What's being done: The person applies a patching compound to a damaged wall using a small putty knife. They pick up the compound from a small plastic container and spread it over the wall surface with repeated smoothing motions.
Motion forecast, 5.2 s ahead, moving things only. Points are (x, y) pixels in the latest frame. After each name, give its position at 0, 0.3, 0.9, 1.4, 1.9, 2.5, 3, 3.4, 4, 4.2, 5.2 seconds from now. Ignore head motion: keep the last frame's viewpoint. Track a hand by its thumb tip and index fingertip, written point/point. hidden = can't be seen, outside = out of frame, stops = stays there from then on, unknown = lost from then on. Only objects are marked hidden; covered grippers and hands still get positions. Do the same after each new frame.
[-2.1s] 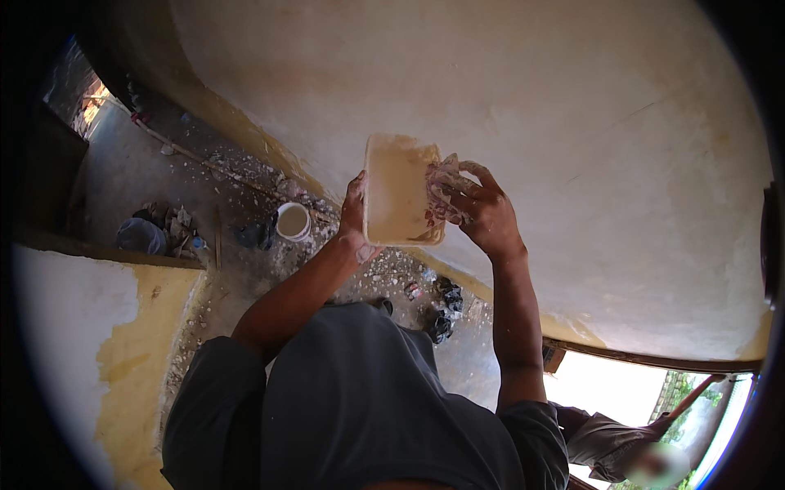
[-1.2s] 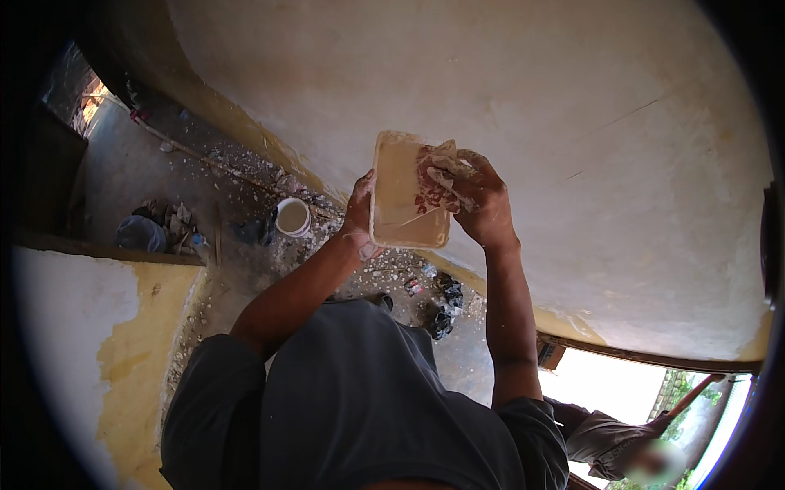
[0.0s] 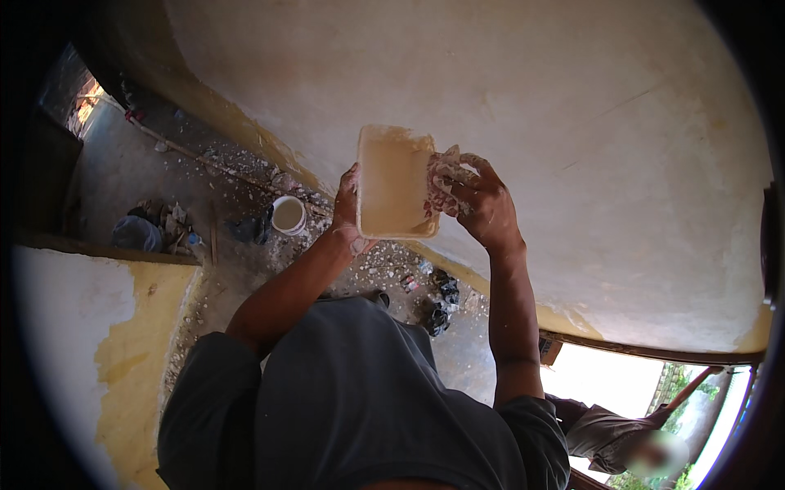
rectangular plastic compound tub: (397, 181) (399, 183) (400, 184) (396, 181) (394, 181) (381, 174) (374, 176) (369, 178) (362, 181) (366, 185) (388, 195)
plaster-covered putty knife: (439, 186) (424, 182) (433, 182) (439, 179) (445, 182) (567, 162) (757, 161) (732, 130) (711, 165) hidden hidden
left hand: (362, 161)/(399, 155) (363, 163)/(401, 156) (365, 159)/(401, 152) (364, 159)/(400, 152) (359, 159)/(394, 153) (342, 153)/(375, 148) unknown
right hand: (444, 205)/(439, 179) (442, 197)/(431, 176) (446, 194)/(443, 170) (457, 197)/(456, 174) (465, 209)/(463, 183) (571, 199)/(582, 189) unknown

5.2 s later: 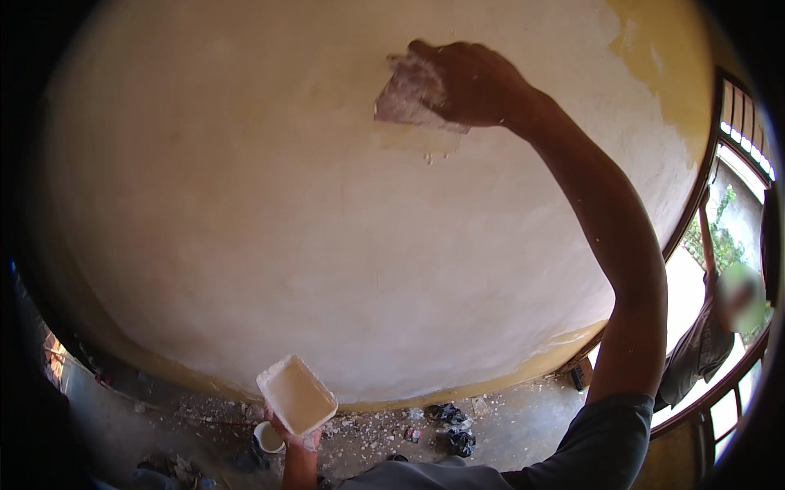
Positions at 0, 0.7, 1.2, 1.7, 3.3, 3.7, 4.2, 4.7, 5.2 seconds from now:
plaster-covered putty knife: (411, 96) (425, 160) (472, 118) hidden (386, 69) (455, 18) (448, 118) outside outside
right hand: (419, 90)/(417, 51) (433, 151)/(446, 124) (493, 108)/(478, 74) outside (396, 70)/(388, 44) (455, 1)/outside (461, 100)/(457, 83) outside outside

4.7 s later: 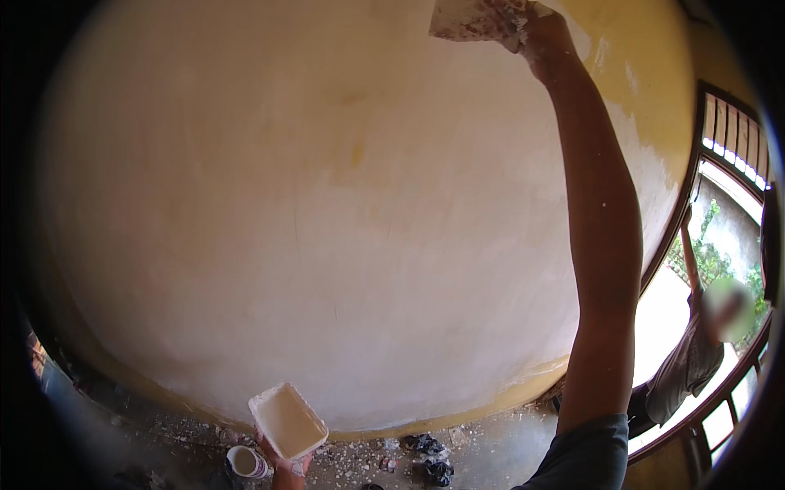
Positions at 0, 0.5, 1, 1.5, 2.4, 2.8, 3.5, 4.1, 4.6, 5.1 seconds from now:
plaster-covered putty knife: (476, 17) (480, 20) (486, 30) (530, 12) (385, 291) (530, 75) (554, 60) (542, 22) (538, 92) (440, 188)
right hand: (504, 4)/(501, 7) (487, 19)/(489, 20) (519, 11)/outside outside (399, 291)/(397, 286) (532, 77)/(539, 64) (559, 37)/(566, 36) (554, 17)/(560, 1) (545, 103)/(554, 102) (475, 174)/(462, 161)

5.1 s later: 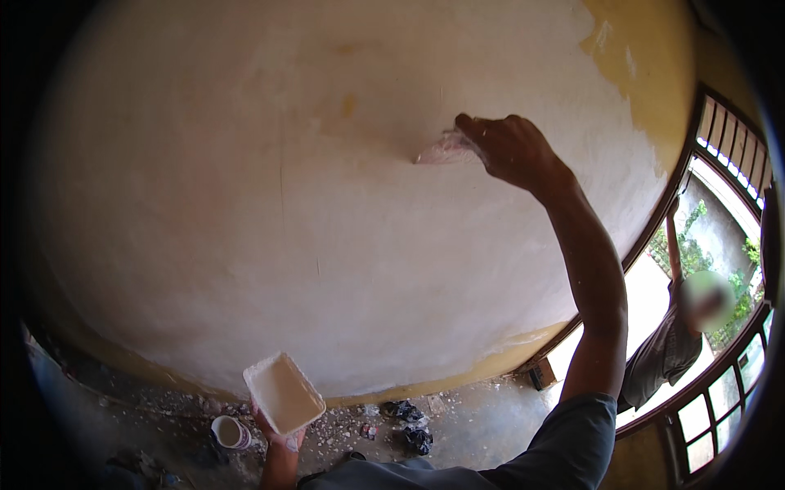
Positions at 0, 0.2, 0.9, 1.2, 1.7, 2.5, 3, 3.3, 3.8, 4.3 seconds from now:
rectangular plastic compound tub: (283, 393) (283, 394) (281, 395) (278, 395) (280, 395) (278, 397) (282, 394) (277, 396) (249, 402) (221, 401)
plaster-covered putty knife: (446, 147) (540, 26) (527, 58) (475, 90) (491, 104) (578, 125) (433, 224) (546, 84) (321, 119) (196, 308)
left hand: (256, 394)/(272, 371) (252, 394)/(267, 370) (253, 396)/(268, 372) (252, 400)/(267, 373) (251, 398)/(267, 371) (250, 401)/(268, 375) (251, 395)/(266, 372) (247, 400)/(264, 373) (220, 399)/(237, 377) (192, 398)/(210, 378)
right hand: (483, 136)/(471, 122) (546, 40)/(556, 24) (551, 62)/(559, 52) (512, 70)/(505, 48) (506, 92)/(508, 79) (585, 132)/(585, 122) (462, 221)/(455, 209) (558, 106)/(563, 94) (350, 122)/(342, 96) (227, 306)/(205, 291)

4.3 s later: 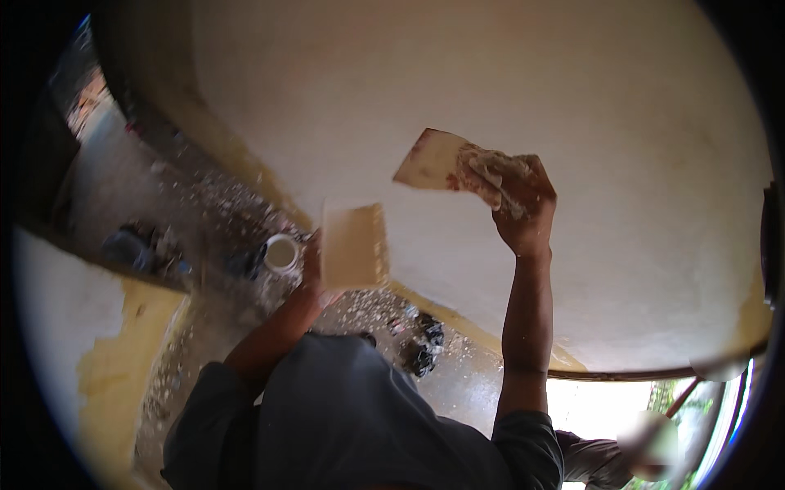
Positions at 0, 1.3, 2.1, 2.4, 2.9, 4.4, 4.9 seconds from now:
rectangular plastic compound tub: (353, 246) (338, 237) (350, 224) (332, 224) (298, 226) (284, 239) (294, 247)
plaster-covered putty knife: (444, 163) (371, 235) (445, 230) (505, 198) (660, 113) (517, 153) (488, 193)
left hand: (323, 229)/(353, 218) (311, 217)/(336, 208) (311, 198)/(349, 196) (297, 199)/(333, 193) (268, 206)/(300, 197) (251, 226)/(284, 206) (267, 231)/(290, 221)
right hand: (480, 184)/(479, 159) (392, 248)/(386, 231) (449, 263)/(452, 251) (511, 221)/(514, 205) (678, 140)/(695, 114) (544, 170)/(544, 146) (511, 210)/(509, 186)

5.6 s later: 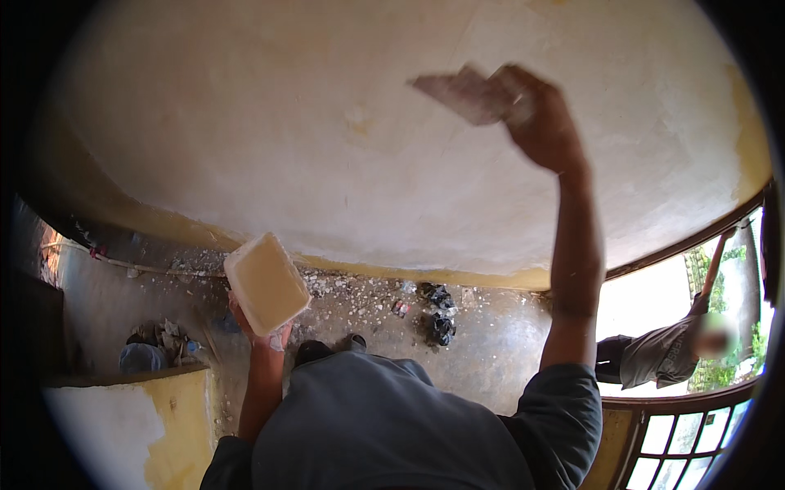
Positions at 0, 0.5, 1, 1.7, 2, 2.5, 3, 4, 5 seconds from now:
rectangular plastic compound tub: (266, 284) (258, 281) (223, 264) (218, 261) (218, 263) (214, 268) (220, 261) (236, 257) (255, 248)
plaster-covered putty knife: (466, 94) (405, 101) (367, 140) (393, 66) (357, 140) (456, 18) (421, 135) (305, 96) (260, 235)
left hand: (229, 292)/(250, 262) (220, 295)/(237, 267) (191, 267)/(212, 241) (187, 258)/(208, 236) (189, 260)/(209, 238) (185, 267)/(207, 241) (191, 267)/(211, 240) (211, 245)/(234, 224) (225, 236)/(252, 226)
right hand: (497, 98)/(497, 79) (436, 101)/(426, 84) (396, 137)/(388, 125) (433, 71)/(417, 40) (380, 138)/(372, 132) (501, 21)/outside (452, 135)/(442, 120) (336, 108)/(319, 89) (281, 247)/(266, 229)

